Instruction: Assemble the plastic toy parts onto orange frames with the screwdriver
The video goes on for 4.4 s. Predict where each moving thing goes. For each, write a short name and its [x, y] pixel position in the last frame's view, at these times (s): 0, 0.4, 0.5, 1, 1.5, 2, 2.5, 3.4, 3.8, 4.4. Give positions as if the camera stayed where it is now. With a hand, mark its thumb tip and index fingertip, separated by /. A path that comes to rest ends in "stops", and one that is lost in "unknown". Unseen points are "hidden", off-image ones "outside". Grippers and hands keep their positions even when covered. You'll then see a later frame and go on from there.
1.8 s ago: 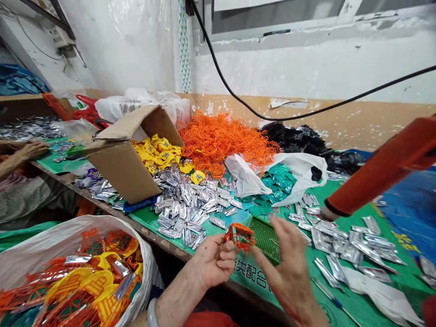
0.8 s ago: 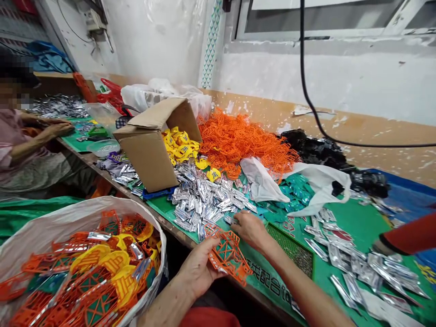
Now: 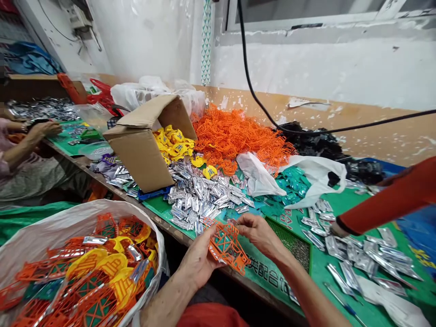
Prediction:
orange plastic lattice frame: [228, 245] [243, 254] [245, 257] [250, 242] [251, 249] [254, 256] [232, 247] [218, 231] [234, 239] [245, 238]
silver plastic toy part: [232, 222] [242, 227] [245, 229] [261, 238] [251, 244] [262, 253] hidden hidden hidden hidden
silver plastic toy part: hidden hidden hidden hidden hidden hidden hidden [242, 207] [242, 229] [253, 244]
left hand: [218, 226]/[225, 229] [233, 230]/[238, 232] [235, 231]/[239, 234] [246, 234]/[234, 223] [258, 253]/[260, 238] [263, 259]/[270, 251] [238, 246]/[240, 244] [220, 221]/[221, 217] [242, 228]/[244, 223] [247, 234]/[250, 229]
right hand: [232, 224]/[235, 231] [248, 234]/[239, 238] [252, 237]/[240, 239] [265, 247]/[257, 233] [254, 263]/[247, 238] [259, 265]/[251, 234] [264, 221]/[257, 216] [241, 210]/[242, 214] [244, 228]/[242, 212] [257, 243]/[259, 239]

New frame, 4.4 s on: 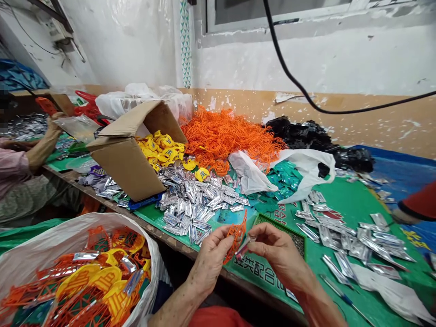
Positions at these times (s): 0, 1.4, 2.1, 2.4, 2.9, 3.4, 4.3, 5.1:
orange plastic lattice frame: [236, 239] [269, 258] [269, 260] [268, 259] [259, 252] [266, 252] [262, 256] [252, 298]
silver plastic toy part: hidden [259, 236] [261, 238] [261, 238] [254, 234] [275, 233] [268, 236] hidden
silver plastic toy part: [243, 244] hidden hidden hidden [265, 280] [259, 268] [258, 274] [259, 284]
left hand: [237, 235]/[241, 229] [256, 283]/[277, 279] [262, 281]/[276, 282] [263, 283]/[277, 285] [260, 274]/[265, 279] [251, 261]/[260, 263] [253, 267]/[262, 274] [267, 298]/[264, 311]
right hand: [246, 243]/[249, 239] [275, 291]/[280, 296] [275, 295]/[282, 300] [275, 296]/[281, 299] [270, 276]/[263, 273] [286, 283]/[278, 279] [279, 285]/[271, 276] [269, 279]/[270, 274]

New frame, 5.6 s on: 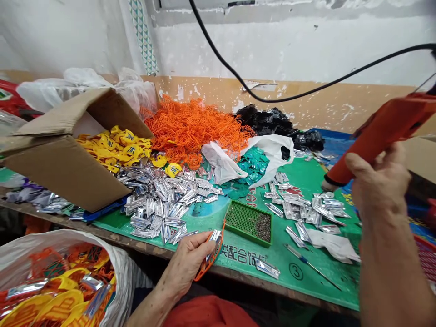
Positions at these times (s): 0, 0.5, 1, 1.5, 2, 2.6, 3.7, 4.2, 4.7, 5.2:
orange electric screwdriver: [307, 159] [282, 165] [267, 176] [266, 180] [270, 179] [273, 178] [282, 174] [302, 182] [298, 186] [299, 187]
orange plastic lattice frame: [212, 252] [214, 251] [209, 247] [210, 248] [211, 246] [211, 247] [214, 246] [216, 243] [218, 242] [219, 240]
left hand: [222, 241]/[225, 251] [225, 240]/[226, 254] [219, 233]/[223, 239] [219, 234]/[225, 233] [220, 233]/[226, 235] [220, 234]/[225, 234] [222, 237]/[227, 242] [223, 239]/[226, 243] stops

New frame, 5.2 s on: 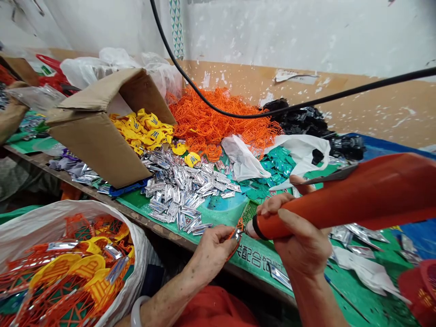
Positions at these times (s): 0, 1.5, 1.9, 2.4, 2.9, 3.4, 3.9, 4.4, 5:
orange electric screwdriver: [347, 200] [366, 202] [367, 207] [366, 211] [366, 214] [370, 217] [369, 217] [378, 224] [375, 224]
orange plastic lattice frame: [236, 238] [234, 242] [236, 239] [235, 248] [236, 245] [236, 251] [238, 251] [241, 251] [243, 250]
left hand: [246, 238]/[245, 245] [246, 240]/[249, 233] [244, 238]/[250, 240] [248, 241]/[248, 243] [244, 241]/[248, 242] [248, 244]/[250, 243] [251, 245]/[253, 246] stops
right hand: [278, 207]/[294, 178] [300, 210]/[312, 181] [299, 216]/[311, 181] [307, 217]/[319, 192] [308, 221]/[317, 191] [311, 223]/[321, 193] [315, 224]/[324, 189] [318, 228]/[328, 197] [323, 228]/[331, 192]

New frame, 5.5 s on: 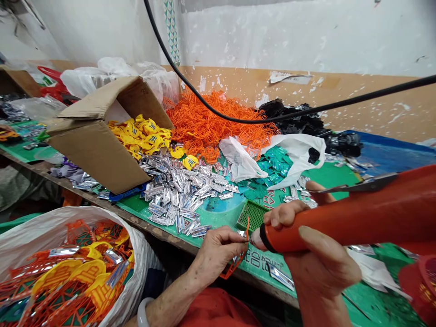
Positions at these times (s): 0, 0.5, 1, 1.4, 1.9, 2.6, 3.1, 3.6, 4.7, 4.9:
orange electric screwdriver: [358, 219] [363, 219] [365, 225] [368, 230] [375, 232] [375, 221] [375, 226] [378, 231] stops
orange plastic lattice frame: [238, 253] [242, 247] [242, 251] [244, 248] [245, 242] stops
silver plastic toy part: [242, 234] [239, 243] [244, 238] [245, 238] [246, 239] [245, 235] stops
left hand: [249, 248]/[251, 249] [246, 259]/[253, 236] [255, 261]/[251, 233] [256, 260]/[255, 235] [253, 260]/[254, 235] [250, 252]/[256, 250] [249, 251]/[253, 256] [250, 252]/[248, 259] stops
right hand: [302, 223]/[312, 193] [305, 223]/[318, 189] [303, 228]/[314, 189] [308, 232]/[318, 190] [301, 234]/[319, 196] [312, 228]/[319, 196] [312, 232]/[320, 198] [313, 236]/[322, 200] stops

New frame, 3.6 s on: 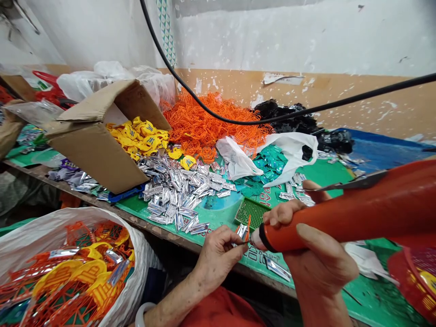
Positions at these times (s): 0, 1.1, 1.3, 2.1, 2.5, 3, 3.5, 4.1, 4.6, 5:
orange electric screwdriver: [354, 213] [353, 214] [353, 215] [358, 213] [343, 210] [347, 214] [346, 213] [339, 215] [345, 216] [353, 220]
orange plastic lattice frame: [245, 238] [244, 236] [244, 236] [241, 237] [232, 253] [237, 248] [236, 248] [238, 243] stops
silver plastic toy part: [242, 232] [240, 231] [240, 232] [237, 231] [235, 237] [238, 235] stops
left hand: [247, 245]/[245, 252] [244, 246]/[245, 253] [245, 245]/[245, 253] [240, 245]/[232, 221] [241, 253]/[240, 241] [246, 247]/[245, 247] [247, 245]/[248, 238] [243, 244]/[247, 239] [248, 247]/[252, 241] [249, 247]/[253, 239]
right hand: [300, 222]/[308, 191] [300, 222]/[308, 193] [298, 222]/[307, 193] [303, 219]/[316, 182] [287, 217]/[299, 184] [292, 220]/[307, 182] [290, 219]/[302, 189] [284, 220]/[298, 187] [281, 221]/[298, 189] [273, 225]/[292, 193]

